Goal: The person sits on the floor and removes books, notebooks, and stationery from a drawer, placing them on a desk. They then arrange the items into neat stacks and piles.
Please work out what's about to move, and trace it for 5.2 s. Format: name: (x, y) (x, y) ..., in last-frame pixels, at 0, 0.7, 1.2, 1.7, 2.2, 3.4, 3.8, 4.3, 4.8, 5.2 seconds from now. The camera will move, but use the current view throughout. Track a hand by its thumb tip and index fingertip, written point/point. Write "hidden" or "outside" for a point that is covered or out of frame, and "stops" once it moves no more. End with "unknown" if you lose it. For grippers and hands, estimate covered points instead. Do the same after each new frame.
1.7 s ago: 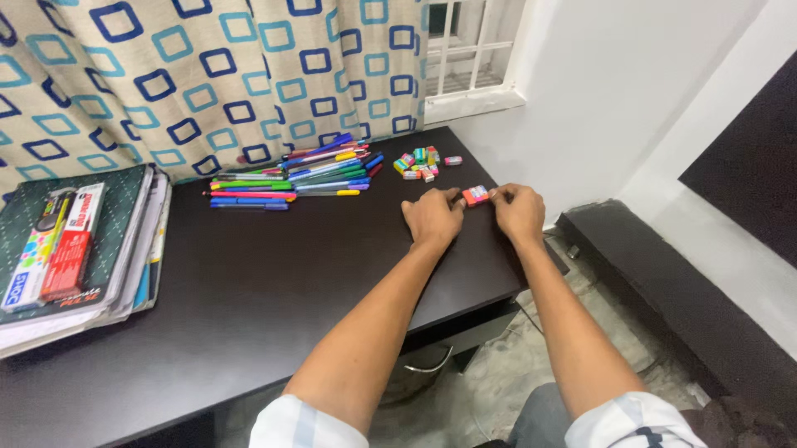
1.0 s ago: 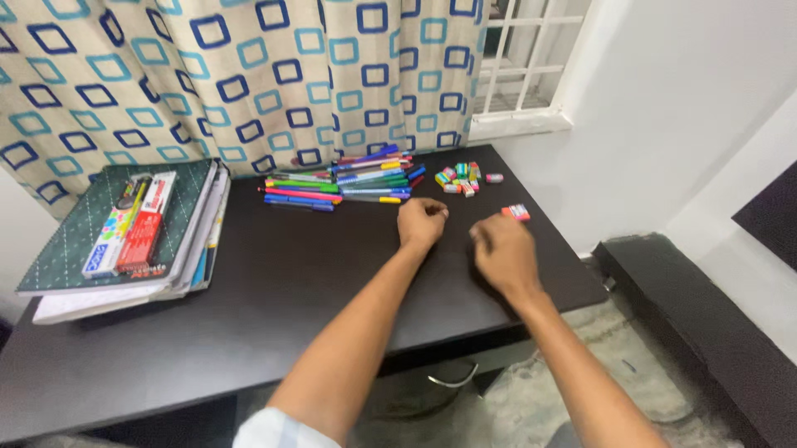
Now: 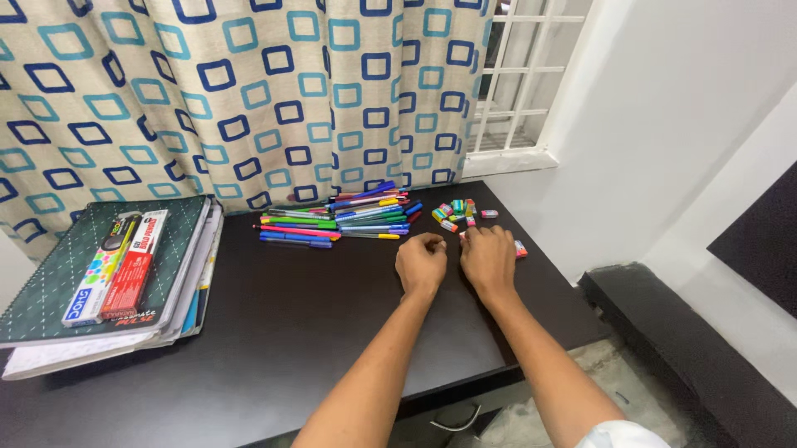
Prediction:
white eraser with red-orange sleeve: (463, 234) (537, 251) (524, 242) (509, 244) (522, 246) (533, 262) stops
left hand: (441, 244)/(440, 241) (496, 272)/(485, 259) (495, 264)/(488, 255) (495, 264)/(490, 254) (495, 264)/(490, 254) (499, 268)/(495, 260) (499, 269)/(495, 263) (445, 256)/(437, 237) (418, 248)/(415, 245) (421, 247)/(420, 246)
right hand: (464, 238)/(470, 240) (539, 250)/(547, 253) (525, 242)/(532, 239) (511, 249)/(514, 244) (522, 249)/(527, 246) (537, 266)/(542, 261) (538, 270)/(544, 263) (524, 260)/(525, 259) (460, 253)/(456, 235) (446, 232)/(445, 227)

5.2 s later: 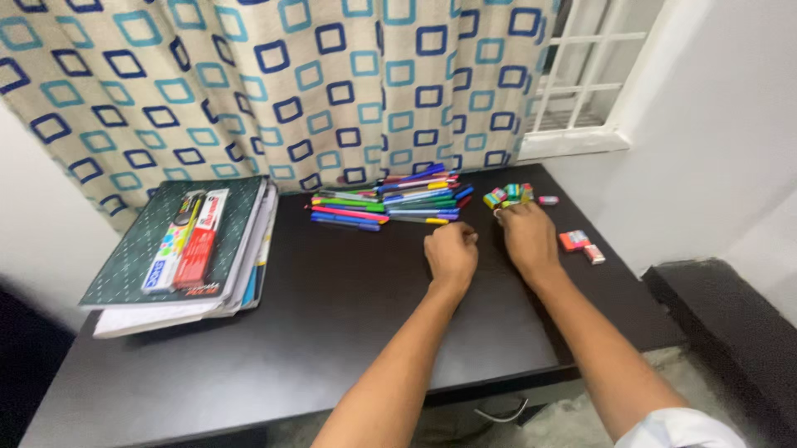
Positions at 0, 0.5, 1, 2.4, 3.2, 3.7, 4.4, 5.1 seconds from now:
white eraser with red-orange sleeve: (499, 214) (507, 254) (590, 279) (585, 259) stops
left hand: (472, 233)/(472, 231) (480, 233)/(474, 224) (515, 255)/(511, 249) (563, 262)/(557, 262) (560, 262)/(554, 262) (550, 260)/(552, 253) (549, 256)/(554, 246) (492, 249)/(481, 233)
right hand: (501, 219)/(499, 213) (518, 264)/(509, 255) (605, 289)/(606, 284) (595, 268)/(596, 266) (584, 260)/(619, 236) (593, 245)/(615, 224) (594, 243)/(610, 225) (529, 265)/(530, 257)

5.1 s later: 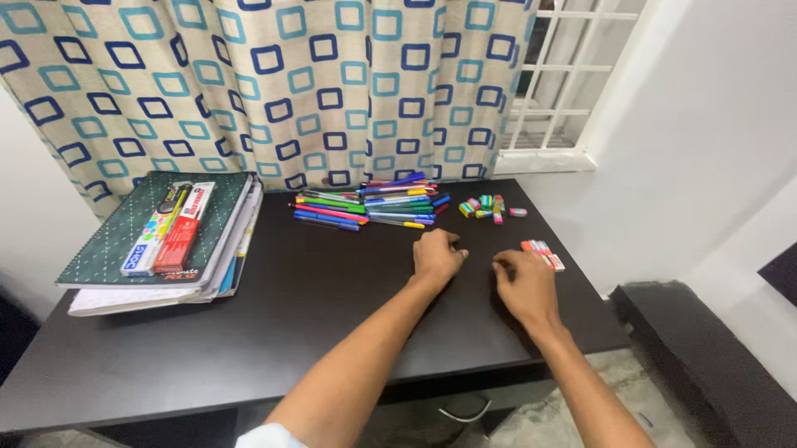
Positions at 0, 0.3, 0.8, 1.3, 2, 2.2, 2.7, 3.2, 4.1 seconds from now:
white eraser with pink sleeve: (497, 218) (497, 218) (499, 214) (487, 237) (547, 295) (544, 277) (538, 266) (537, 262) (534, 261)
left hand: (464, 252)/(455, 237) (463, 248)/(456, 236) (463, 246)/(459, 235) (464, 248)/(459, 236) (477, 259)/(473, 256) (500, 265)/(495, 261) (514, 271)/(506, 270) (513, 272)/(505, 271) (499, 264)/(492, 266)
right hand: (497, 266)/(498, 259) (480, 241)/(488, 223) (483, 224)/(494, 223) (485, 238)/(494, 238) (559, 300)/(561, 293) (549, 285)/(555, 282) (544, 272)/(545, 272) (542, 269)/(546, 270) (567, 261)/(569, 262)

